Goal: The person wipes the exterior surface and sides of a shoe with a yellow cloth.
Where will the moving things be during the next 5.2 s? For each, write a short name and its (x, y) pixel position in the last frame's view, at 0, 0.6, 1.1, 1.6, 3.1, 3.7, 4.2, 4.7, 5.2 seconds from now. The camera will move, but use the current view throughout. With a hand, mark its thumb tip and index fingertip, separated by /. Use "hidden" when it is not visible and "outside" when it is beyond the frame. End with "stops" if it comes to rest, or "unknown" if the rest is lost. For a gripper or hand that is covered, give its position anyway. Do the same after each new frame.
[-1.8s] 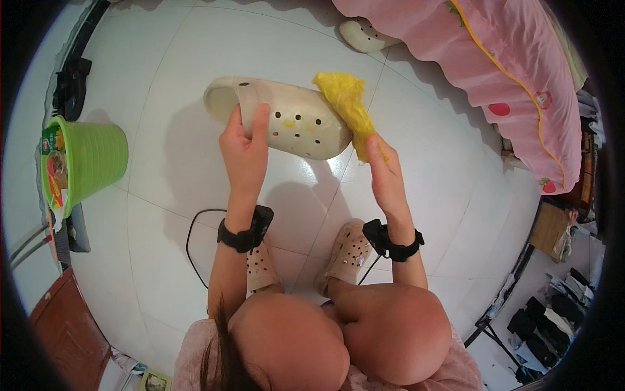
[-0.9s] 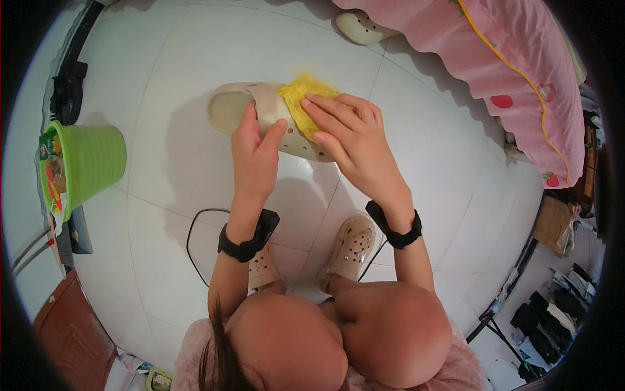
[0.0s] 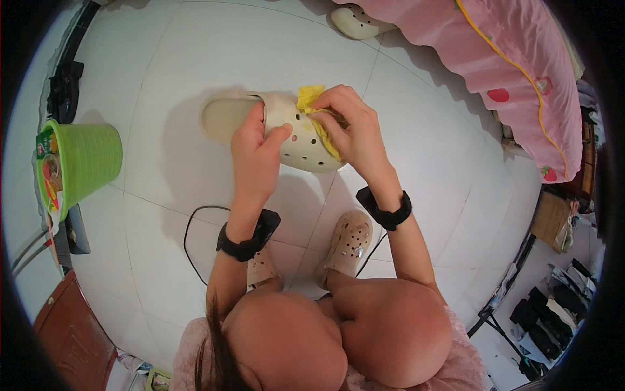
cream clog shoe: (277, 124) (275, 125) (274, 128) (274, 132) (269, 135) (268, 135) (273, 137) (268, 128) (276, 122)
yellow cloth: (314, 110) (310, 116) (308, 134) (316, 124) (299, 138) (306, 140) (320, 128) (320, 123) (347, 120)
left hand: (283, 118)/(282, 102) (278, 121)/(279, 107) (277, 124)/(279, 111) (279, 126)/(280, 113) (267, 125)/(271, 113) (267, 129)/(269, 117) (272, 130)/(274, 116) (278, 120)/(269, 107) (266, 116)/(259, 101)
right hand: (314, 118)/(314, 109) (308, 132)/(307, 124) (298, 154)/(303, 120) (303, 117)/(310, 111) (292, 137)/(296, 122) (293, 137)/(302, 125) (308, 121)/(317, 114) (308, 141)/(312, 118) (336, 128)/(327, 113)

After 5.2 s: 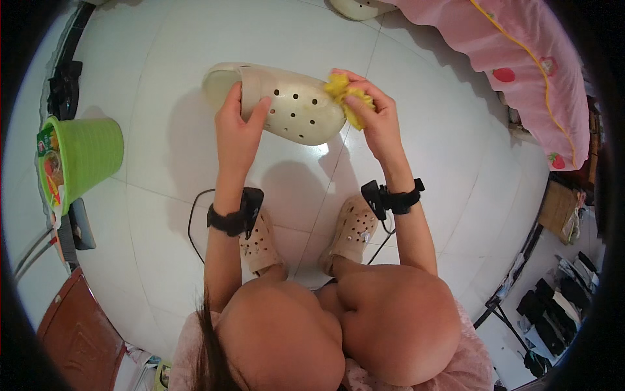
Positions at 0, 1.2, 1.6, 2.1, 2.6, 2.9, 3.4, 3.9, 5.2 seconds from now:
cream clog shoe: (276, 102) (269, 113) (272, 115) (274, 115) (273, 113) (276, 114) (276, 113) (276, 110) (275, 97)
yellow cloth: (349, 98) (303, 99) (308, 113) (304, 101) (313, 112) (320, 102) (321, 117) (324, 122) (313, 122)
left hand: (266, 95)/(259, 82) (286, 109)/(271, 117) (288, 109)/(273, 131) (291, 108)/(279, 126) (290, 103)/(280, 120) (291, 107)/(276, 126) (288, 106)/(271, 124) (290, 101)/(271, 110) (288, 103)/(275, 87)
right hand: (338, 105)/(328, 91) (304, 111)/(305, 102) (308, 122)/(307, 112) (306, 107)/(306, 98) (315, 115)/(317, 110) (320, 92)/(321, 89) (322, 104)/(322, 103) (321, 105)/(322, 104) (311, 108)/(314, 106)

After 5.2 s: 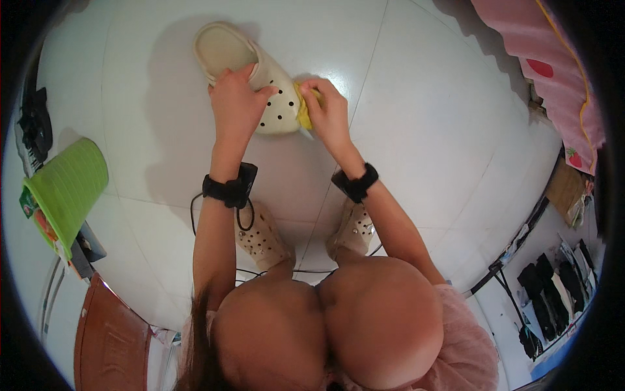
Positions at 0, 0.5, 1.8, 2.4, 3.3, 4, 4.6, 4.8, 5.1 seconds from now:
cream clog shoe: (257, 80) (253, 82) (255, 81) (253, 81) (257, 80) (251, 82) (250, 102) (246, 106) (247, 106)
yellow cloth: (307, 106) (311, 126) (295, 105) (287, 110) (292, 99) (302, 125) (300, 78) (280, 102) (286, 87)
left hand: (273, 87)/(256, 68) (276, 91)/(259, 71) (275, 89)/(257, 68) (269, 90)/(260, 73) (270, 84)/(256, 76) (271, 84)/(256, 79) (268, 92)/(261, 88) stops
right hand: (303, 89)/(307, 86) (301, 107)/(306, 101) (288, 79)/(298, 79) (279, 88)/(287, 84) (287, 79)/(296, 78) (298, 103)/(306, 101) (302, 74)/(306, 67) (288, 98)/(290, 91) (286, 78)/(290, 72)

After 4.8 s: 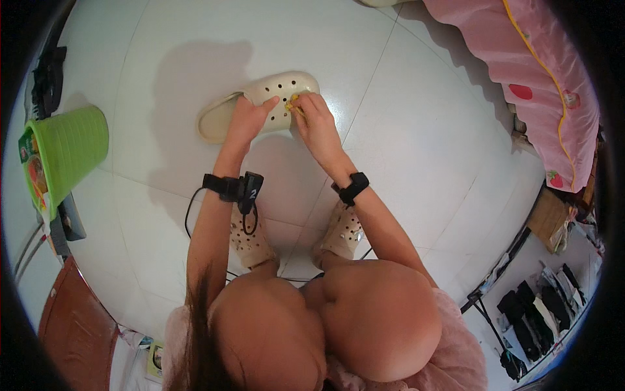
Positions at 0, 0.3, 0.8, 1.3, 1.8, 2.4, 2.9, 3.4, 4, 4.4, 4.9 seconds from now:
yellow cloth: (292, 104) (299, 91) (293, 105) (303, 97) (296, 116) (286, 124) (282, 117) (279, 112) (282, 103) (281, 109) (276, 97)
left hand: (280, 95)/(276, 90) (280, 96)/(275, 92) (280, 98)/(276, 95) (285, 100)/(278, 98) (278, 99)/(272, 97) (278, 101)/(273, 96) (278, 104)/(277, 97) stops
right hand: (299, 101)/(302, 95) (302, 83)/(305, 79) (298, 99)/(301, 94) (304, 89)/(308, 84) (301, 110)/(305, 104) (294, 116)/(296, 107) (289, 112)/(289, 101) (287, 104)/(289, 96) (290, 95)/(293, 89) (288, 100)/(291, 93) (284, 87)/(287, 83)

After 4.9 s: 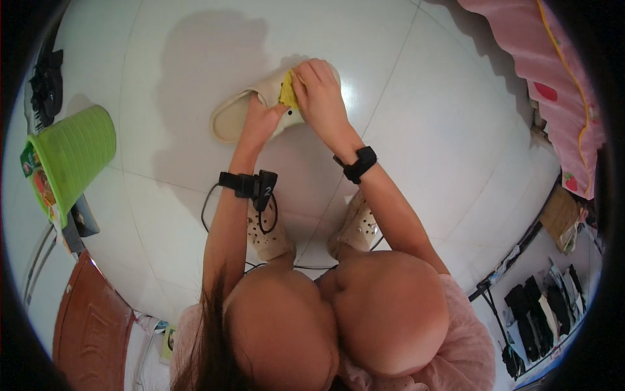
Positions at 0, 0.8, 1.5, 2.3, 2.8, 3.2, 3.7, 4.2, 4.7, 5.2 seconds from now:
yellow cloth: (288, 90) (289, 80) (338, 77) (324, 81) (307, 84) (289, 87) (290, 110) (326, 84) (303, 91) (302, 99)
left hand: (288, 100)/(284, 87) (293, 97)/(284, 85) (294, 88)/(285, 78) (289, 78)/(288, 76) (264, 80)/(286, 80) (254, 80)/(290, 77) (244, 80)/(284, 75) (282, 87)/(289, 82) (281, 93)/(288, 85) (286, 98)/(287, 86)
right hand: (296, 80)/(299, 75) (304, 66)/(304, 57) (351, 63)/(346, 59) (328, 84)/(326, 75) (309, 88)/(308, 79) (296, 95)/(291, 86) (300, 119)/(296, 111) (329, 83)/(328, 74) (311, 96)/(308, 86) (309, 105)/(306, 94)

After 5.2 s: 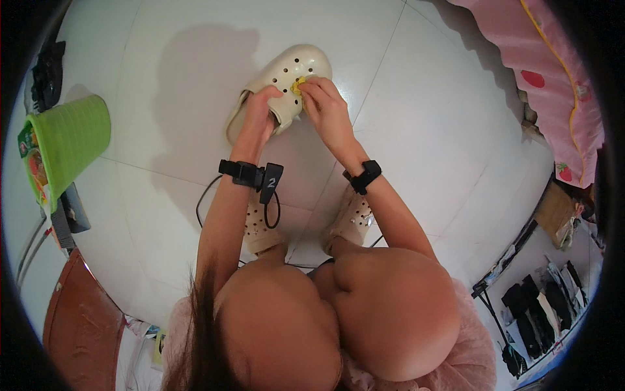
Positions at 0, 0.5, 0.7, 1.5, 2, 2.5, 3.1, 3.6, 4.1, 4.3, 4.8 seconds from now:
cream clog shoe: (278, 93) (281, 95) (280, 92) (269, 96) (271, 93) (272, 94) (276, 92) (292, 71) (282, 79) (274, 67) (275, 61)
yellow cloth: (298, 87) (273, 70) (292, 89) (295, 89) (294, 97) (268, 94) (324, 99) (331, 47) (304, 63) (287, 107) (283, 101)
left hand: (282, 87)/(283, 77) (287, 93)/(286, 83) (285, 91)/(285, 81) (229, 88)/(223, 89) (272, 89)/(265, 93) (255, 86)/(272, 82) (287, 94)/(287, 95) (276, 59)/(283, 51) (259, 66)/(271, 57) (251, 68)/(264, 60) (252, 60)/(257, 47)
right hand: (305, 93)/(302, 83) (284, 79)/(277, 69) (297, 88)/(292, 79) (302, 80)/(298, 74) (296, 88)/(295, 80) (277, 100)/(271, 91) (327, 89)/(328, 83) (333, 54)/(333, 42) (308, 78)/(307, 68) (302, 109)/(297, 99) (298, 113)/(290, 98)

